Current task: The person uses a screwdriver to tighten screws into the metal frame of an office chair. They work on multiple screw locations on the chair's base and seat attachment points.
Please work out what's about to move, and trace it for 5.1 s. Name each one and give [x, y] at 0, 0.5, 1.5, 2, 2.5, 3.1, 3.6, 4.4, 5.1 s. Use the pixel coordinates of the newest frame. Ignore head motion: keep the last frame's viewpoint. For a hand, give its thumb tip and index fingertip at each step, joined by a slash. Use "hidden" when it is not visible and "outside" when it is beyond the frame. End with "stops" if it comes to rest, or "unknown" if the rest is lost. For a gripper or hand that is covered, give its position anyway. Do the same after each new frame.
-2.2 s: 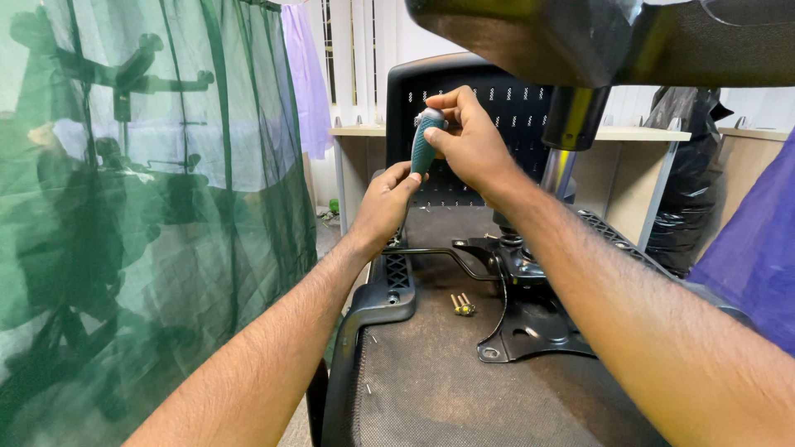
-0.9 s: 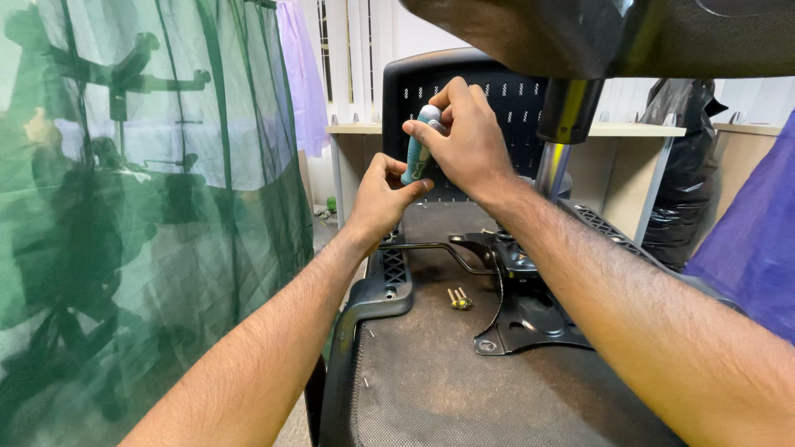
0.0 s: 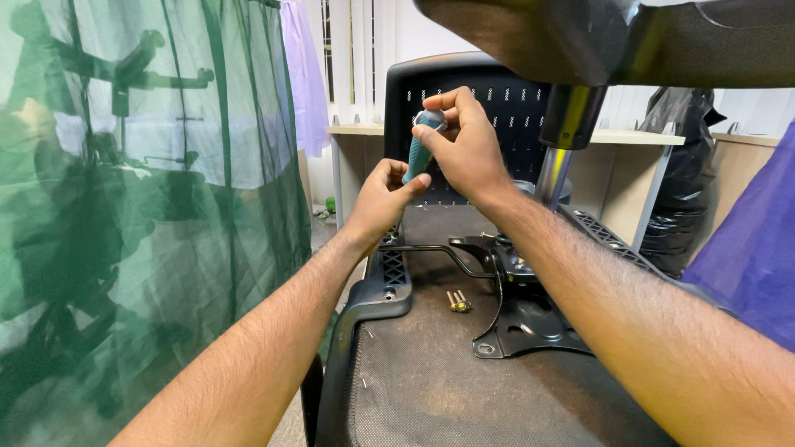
left hand: [426, 178]/[416, 173] [421, 178]/[410, 175] [425, 181]/[406, 172] [413, 175]/[417, 174] [423, 176]/[409, 171] [416, 183]/[403, 172] [404, 179]/[411, 166] [415, 177]/[409, 165] [422, 188]/[404, 173]
right hand: [420, 131]/[431, 108] [404, 130]/[421, 99] [397, 132]/[429, 105] [420, 122]/[422, 103] [403, 126]/[426, 107] [406, 121]/[420, 97] [417, 132]/[422, 104] [412, 125]/[420, 105] [392, 132]/[439, 108]

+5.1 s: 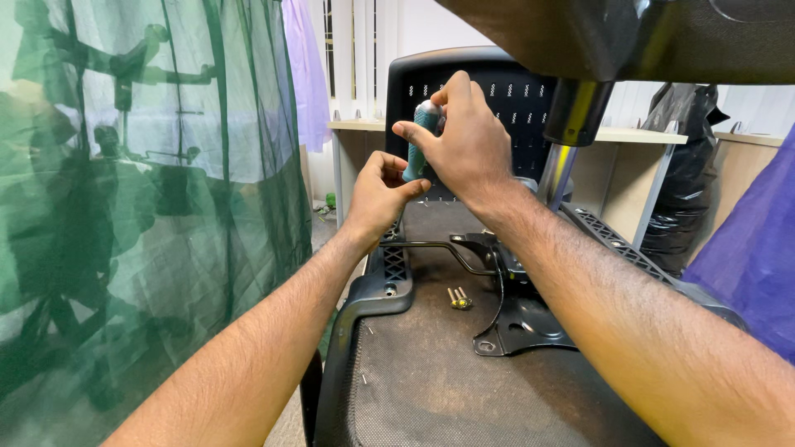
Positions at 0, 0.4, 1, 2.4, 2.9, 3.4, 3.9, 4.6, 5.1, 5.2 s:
left hand: [425, 185]/[407, 169] [407, 170]/[414, 162] [431, 189]/[408, 173] [404, 165]/[417, 165] [418, 168]/[407, 156] [425, 178]/[418, 170] [421, 165]/[430, 169] [432, 174]/[418, 169] [427, 170]/[406, 164] [426, 170]/[401, 164]
right hand: [395, 127]/[443, 104] [428, 114]/[433, 104] [411, 129]/[449, 109] [423, 136]/[426, 96] [412, 122]/[427, 94] [423, 117]/[425, 98] [429, 123]/[439, 92] [421, 129]/[441, 99] [417, 125]/[428, 94] [416, 127]/[424, 94]

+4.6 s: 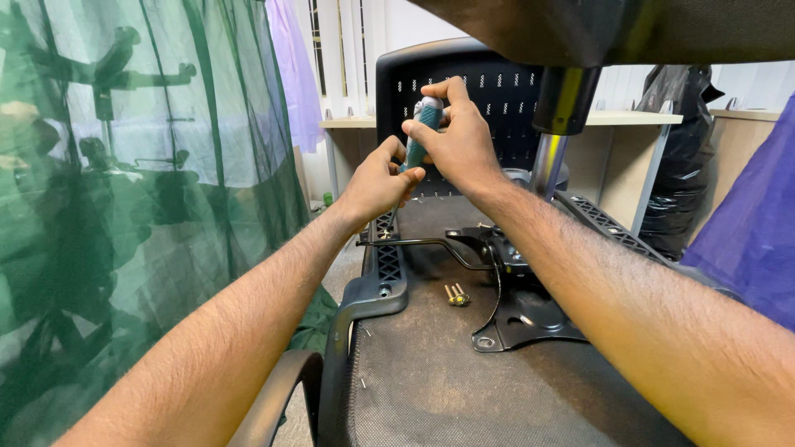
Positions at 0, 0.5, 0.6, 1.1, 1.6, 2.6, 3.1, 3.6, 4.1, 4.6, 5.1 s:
teal and grey screwdriver: [417, 140] [409, 135] [407, 136] [400, 138] [410, 140] [404, 140] [404, 141] [408, 138] [415, 139] stops
left hand: [423, 171]/[409, 166] [418, 166]/[396, 162] [416, 167]/[391, 162] [408, 165]/[413, 168] [421, 172]/[400, 173] [419, 165]/[413, 174] [415, 177]/[394, 171] [410, 164]/[418, 160] [429, 168]/[415, 157] [425, 173]/[405, 156] [412, 171]/[421, 151]
right hand: [409, 126]/[426, 94] [404, 122]/[414, 90] [403, 124]/[409, 90] [403, 128]/[402, 87] [398, 122]/[425, 93] [401, 124]/[412, 97] [395, 125]/[414, 93] [412, 123]/[421, 95] [409, 119]/[433, 97] [414, 122]/[431, 97] [423, 126]/[425, 96]

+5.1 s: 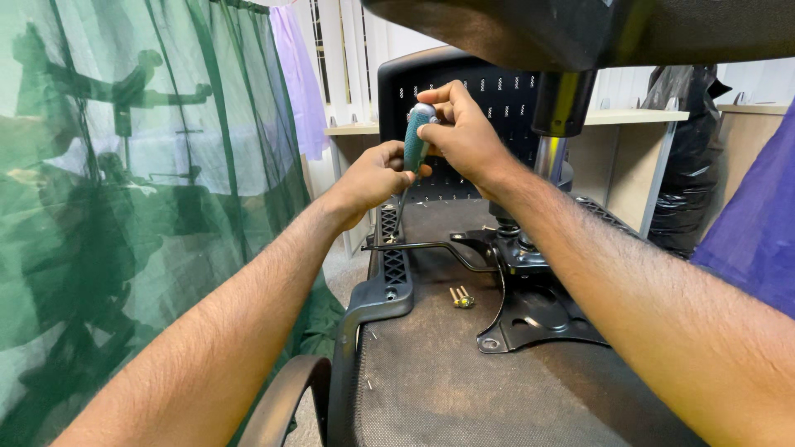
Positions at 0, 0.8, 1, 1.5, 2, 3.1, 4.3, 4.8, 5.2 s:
left hand: [413, 176]/[421, 156] [412, 175]/[420, 151] [416, 177]/[412, 158] [430, 177]/[427, 165] [428, 188]/[409, 171] [425, 173]/[402, 167] [418, 186]/[406, 166] [419, 179]/[408, 169] [413, 179]/[413, 166]
right hand: [422, 131]/[423, 102] [419, 125]/[425, 103] [417, 123]/[430, 102] [417, 128]/[431, 107] [415, 123]/[440, 112] [414, 129]/[435, 107] [406, 135]/[424, 102] [415, 132]/[428, 104] [417, 129]/[428, 106]

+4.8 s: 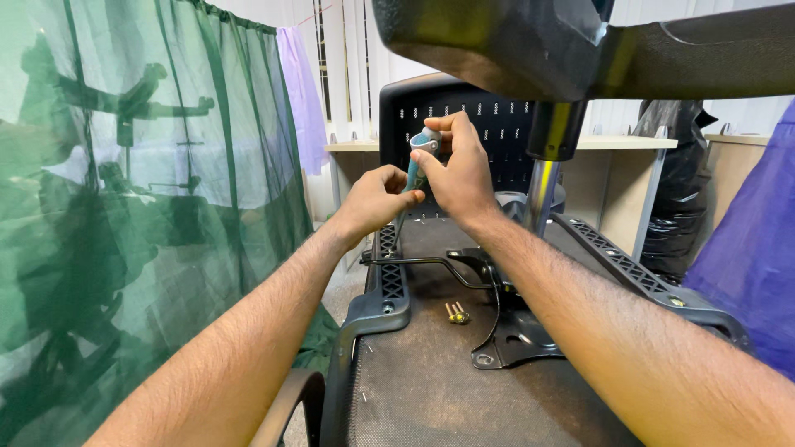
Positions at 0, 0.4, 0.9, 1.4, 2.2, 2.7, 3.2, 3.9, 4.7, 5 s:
right hand: [417, 153]/[430, 127] [419, 151]/[430, 129] [417, 146]/[429, 125] [405, 153]/[431, 132] [406, 153]/[427, 130] [407, 160]/[412, 120] [402, 148]/[426, 128] [406, 151]/[434, 134] [412, 148]/[432, 129] [439, 149]/[437, 128]

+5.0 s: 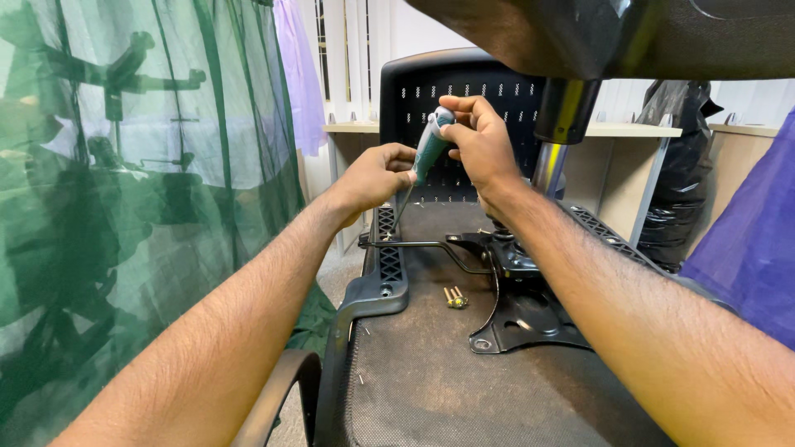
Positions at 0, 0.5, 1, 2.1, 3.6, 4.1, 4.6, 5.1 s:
teal and grey screwdriver: [429, 148] [422, 149] [408, 143] [419, 146] [424, 146] [432, 150] [430, 148] [426, 145]
left hand: [414, 177]/[418, 157] [428, 194]/[400, 175] [411, 171]/[422, 165] [425, 181]/[402, 172] [421, 184]/[410, 162] [420, 180]/[428, 160] [427, 188]/[416, 171] [418, 177]/[417, 163]
right hand: [444, 130]/[442, 108] [406, 129]/[444, 108] [414, 138]/[423, 106] [410, 127]/[430, 104] [423, 139]/[442, 105] [435, 143]/[444, 106] [424, 134]/[449, 108] [423, 135]/[440, 99]

